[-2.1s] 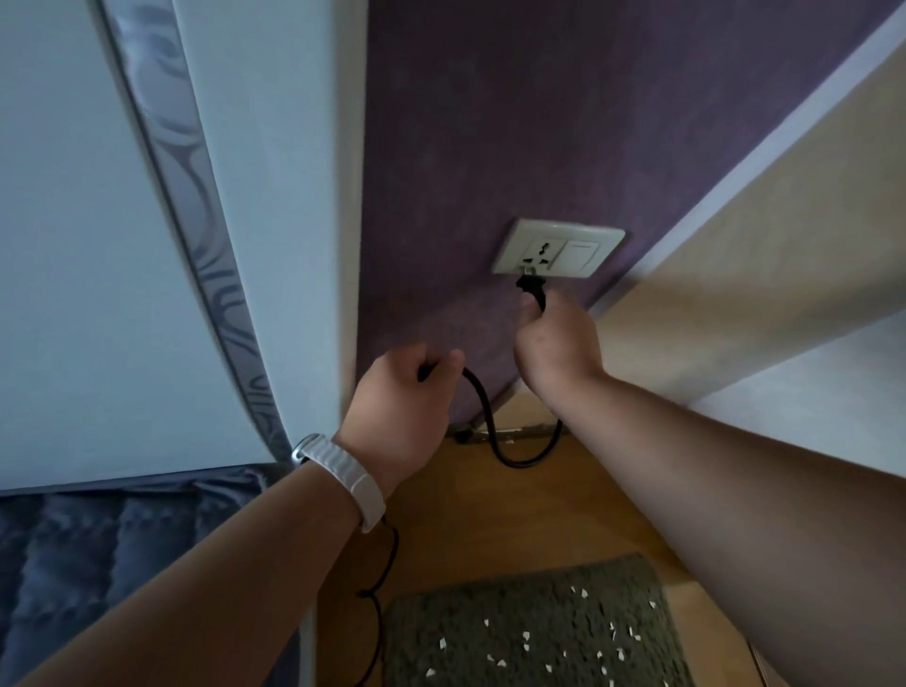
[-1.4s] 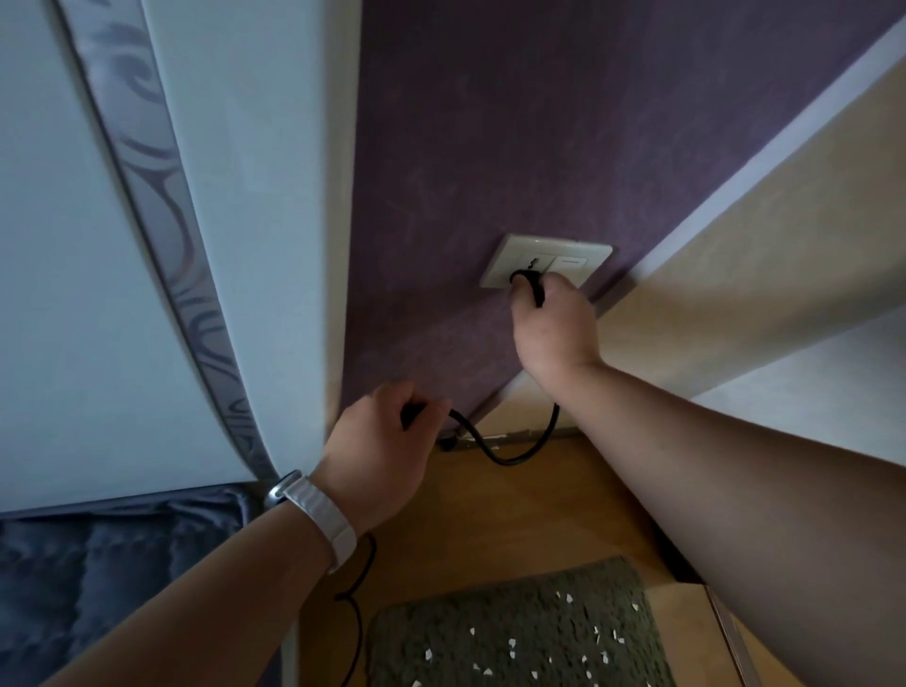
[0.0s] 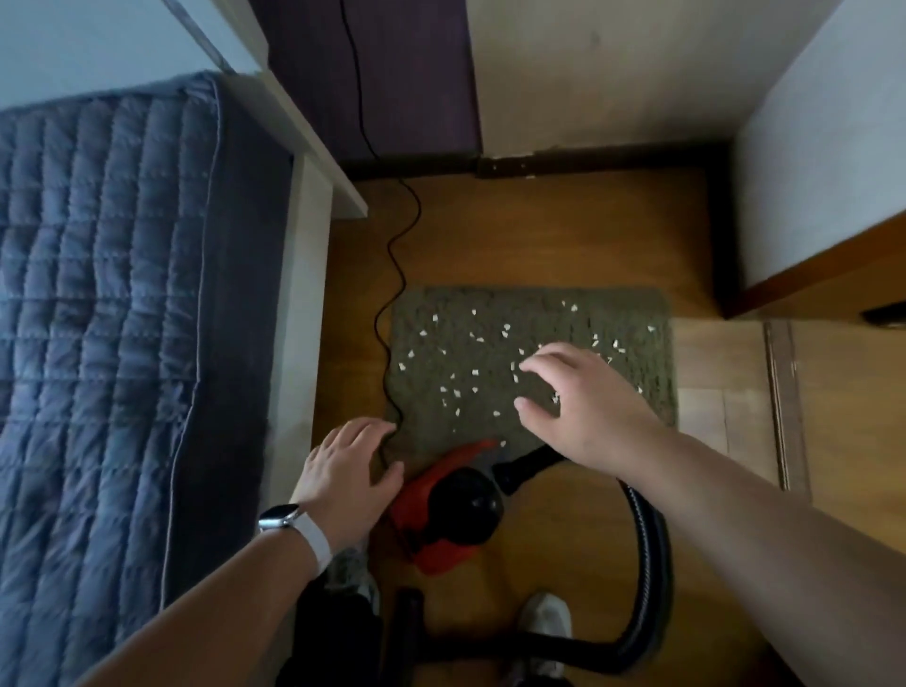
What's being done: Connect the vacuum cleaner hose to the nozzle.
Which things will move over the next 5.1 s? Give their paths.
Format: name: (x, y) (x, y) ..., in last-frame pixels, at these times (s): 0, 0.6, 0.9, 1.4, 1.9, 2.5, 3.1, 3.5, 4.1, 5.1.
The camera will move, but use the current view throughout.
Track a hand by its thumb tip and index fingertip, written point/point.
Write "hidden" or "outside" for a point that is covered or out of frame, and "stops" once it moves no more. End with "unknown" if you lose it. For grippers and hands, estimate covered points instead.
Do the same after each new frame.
black ribbed vacuum hose: (653, 567) (653, 567) (653, 567) (653, 567) (602, 680) outside (617, 547) (796, 612) (882, 638) outside
black vacuum floor nozzle: (405, 633) (405, 633) (405, 633) (405, 633) outside outside (322, 654) (438, 604) (694, 557) (651, 592)
left hand: (402, 456)/(394, 415) (423, 547)/(417, 521) (405, 583)/(396, 556) (429, 632)/(420, 604) (431, 631)/(428, 608) (367, 607)/(365, 585) (343, 561)/(338, 557) (435, 515)/(406, 530) (640, 456)/(579, 480) (604, 474)/(540, 483)
right hand: (514, 393)/(515, 357) (489, 522)/(491, 497) (469, 591)/(476, 565) outside/(484, 660) outside/(507, 682) outside/(471, 683) outside (533, 650)/(546, 639) (674, 652)/(681, 633) (678, 636)/(697, 630)

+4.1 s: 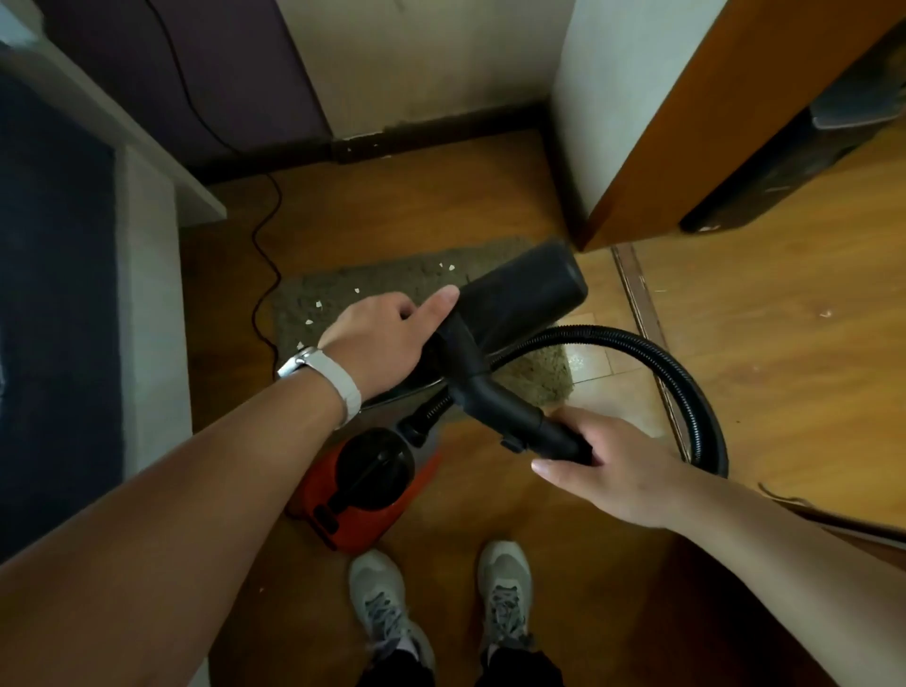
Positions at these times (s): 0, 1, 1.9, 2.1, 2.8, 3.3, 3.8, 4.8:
black ribbed vacuum hose: (679, 390) (713, 388) (674, 334) (682, 312) (648, 231) (458, 228) (295, 332) (401, 552)
black vacuum floor nozzle: (481, 319) (454, 355) (379, 461) (393, 474) (502, 653) (701, 622) (807, 404) (636, 329)
left hand: (453, 285)/(419, 342) (436, 324)/(398, 372) (350, 441)/(339, 457) (368, 474)/(358, 479) (666, 445)/(761, 431) (644, 446)/(615, 397) (622, 436)/(562, 418) (643, 682)/(566, 628)
right hand: (528, 465)/(536, 451) (541, 463)/(554, 451) (495, 493)/(496, 474) (525, 479)/(512, 460) (614, 555)/(596, 542) (660, 530)/(638, 510) (668, 389)/(645, 403) (648, 427)/(660, 434)

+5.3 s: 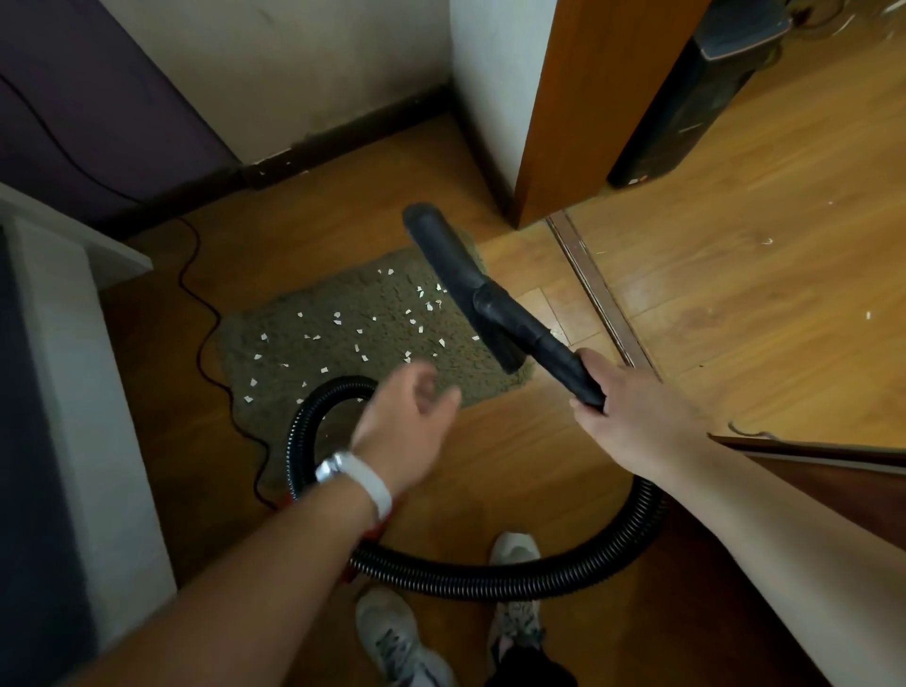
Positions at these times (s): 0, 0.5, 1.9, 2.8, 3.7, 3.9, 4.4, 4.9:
red and black vacuum cleaner body: (340, 475) (340, 475) (340, 475) (340, 475) (340, 475) (340, 475) (329, 504) (244, 551)
black ribbed vacuum hose: (418, 575) (384, 568) (358, 594) (326, 585) (322, 574) (314, 577) (314, 585) (253, 623)
black vacuum floor nozzle: (464, 288) (474, 276) (392, 357) (330, 386) (340, 378) (336, 382) (344, 381) (297, 389)
left hand: (461, 388)/(437, 364) (441, 345)/(410, 294) (340, 387)/(316, 358) (303, 560)/(293, 501) (306, 536)/(305, 504) (311, 527)/(302, 488) (331, 489)/(332, 493) (217, 521)/(232, 539)
right hand: (572, 395)/(571, 364) (546, 392)/(550, 360) (472, 410)/(492, 407) (395, 429)/(412, 427) (400, 422)/(412, 421) (398, 426)/(412, 428) (410, 426)/(423, 427) (366, 434)/(383, 438)

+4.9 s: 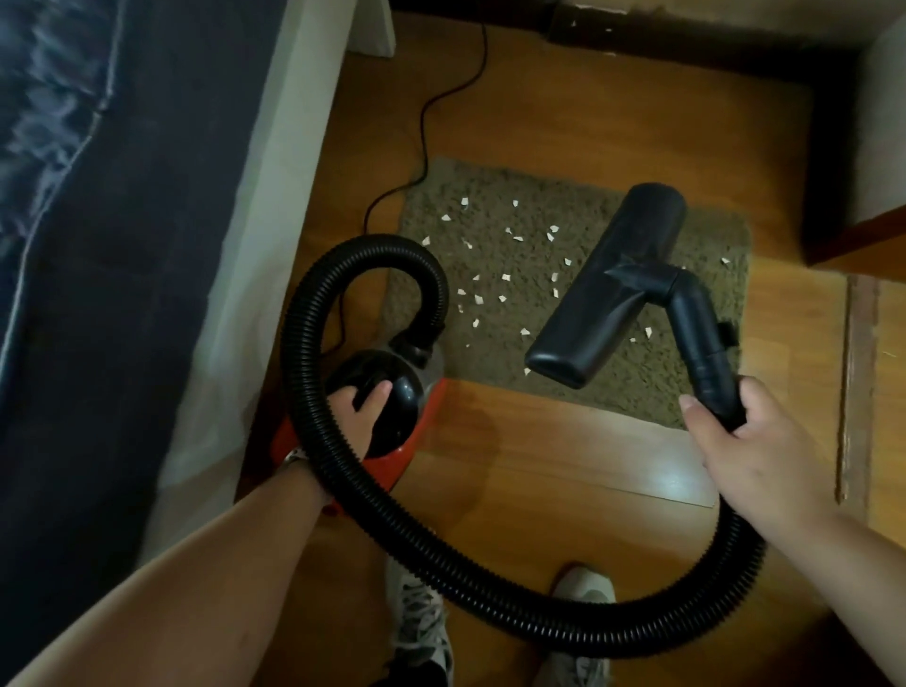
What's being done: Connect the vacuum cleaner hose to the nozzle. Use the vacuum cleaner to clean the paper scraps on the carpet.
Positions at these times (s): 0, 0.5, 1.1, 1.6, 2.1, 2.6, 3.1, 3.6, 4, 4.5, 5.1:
red and black vacuum cleaner body: (371, 416) (342, 415) (304, 385) stops
black ribbed vacuum hose: (389, 524) (337, 518) (361, 448) (442, 314) (404, 356) (356, 357) (342, 363) (338, 362) (331, 359) (343, 355) (339, 363)
black vacuum floor nozzle: (609, 283) (542, 274) (633, 147) (602, 166) (490, 224) (454, 254) (452, 256) (431, 273) (418, 248) (464, 226) (460, 211)
left hand: (390, 371)/(365, 395) (319, 414)/(308, 404) (547, 549)/(513, 478) (598, 351)/(573, 336) (493, 355)/(484, 338) (458, 362)/(447, 345) (459, 370)/(430, 347) (463, 373)/(435, 349) (458, 362)/(428, 341) (476, 348)/(448, 329) (477, 344)/(451, 327)
right hand: (679, 400)/(705, 421) (609, 382)/(636, 397) (684, 264)/(708, 281) (691, 240)/(716, 241) (558, 256)/(568, 251) (507, 271)/(518, 275) (515, 287)/(519, 281) (506, 286)/(505, 275) (488, 259)/(490, 253) (527, 250)/(532, 248) (525, 240)/(528, 235)

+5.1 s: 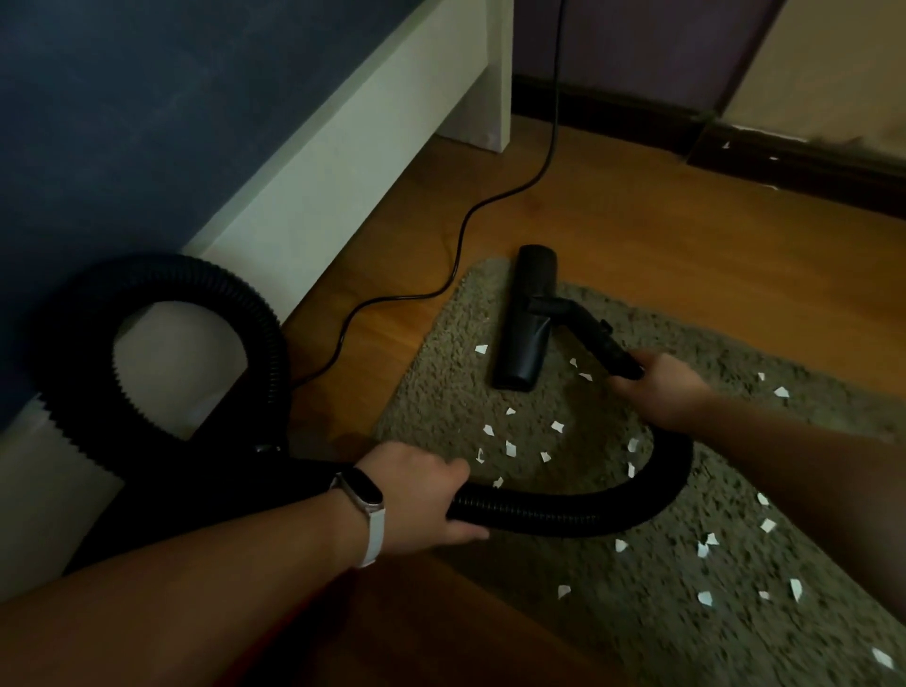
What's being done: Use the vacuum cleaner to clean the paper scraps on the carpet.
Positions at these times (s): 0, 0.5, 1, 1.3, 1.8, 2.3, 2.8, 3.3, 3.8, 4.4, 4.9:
black ribbed vacuum hose: (276, 479) (281, 476) (299, 476) (309, 476) (281, 481) (273, 480) (288, 480) (272, 477) (280, 478) (267, 474) (253, 474)
black vacuum floor nozzle: (525, 317) (480, 368) (528, 345) (538, 362) (478, 415) (518, 384) (530, 370) (476, 411) (464, 455) (482, 396) (427, 410)
left hand: (488, 524)/(459, 478) (488, 537)/(461, 487) (517, 527)/(486, 480) (533, 531)/(504, 481) (480, 544)/(464, 497) (483, 544)/(451, 491) (501, 542)/(473, 492) (475, 549)/(451, 497) (480, 563)/(459, 502) (474, 559)/(450, 502) (459, 568)/(439, 508)
right hand: (610, 379)/(616, 374) (583, 404)/(585, 391) (632, 392)/(629, 381) (646, 407)/(641, 398) (592, 438)/(584, 418) (632, 419)/(627, 404) (642, 411)/(637, 393) (598, 428)/(589, 413) (591, 460)/(584, 450) (597, 418)/(588, 399) (546, 414)/(543, 401)

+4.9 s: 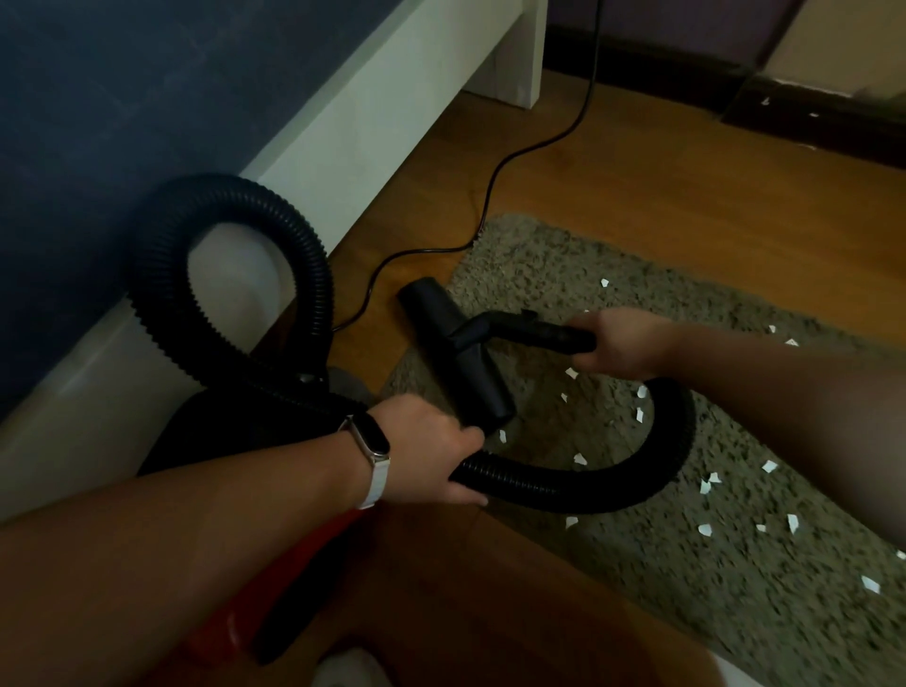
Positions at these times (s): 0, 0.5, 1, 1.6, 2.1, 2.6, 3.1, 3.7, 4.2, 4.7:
black ribbed vacuum hose: (297, 401) (293, 399) (298, 403) (345, 445) (345, 431) (363, 418) (366, 404) (362, 378) (405, 377) (396, 381)
black vacuum floor nozzle: (456, 354) (471, 320) (441, 391) (544, 402) (565, 379) (564, 386) (609, 314) (644, 295) (664, 347) (661, 329)
left hand: (490, 489)/(470, 438) (477, 484)/(458, 434) (474, 510)/(461, 459) (560, 556)/(538, 500) (558, 516)/(536, 468) (561, 504)/(541, 456) (574, 471)/(551, 432) (568, 424)/(543, 390) (608, 442)/(585, 407) (604, 441)/(579, 411)
right hand: (572, 359)/(570, 348) (571, 339)/(569, 326) (564, 389)/(555, 377) (679, 417)/(671, 406) (691, 408)/(686, 396) (690, 415)/(688, 406) (721, 368)/(721, 360) (738, 353)/(748, 355) (797, 411)/(794, 406) (795, 395)/(792, 385)

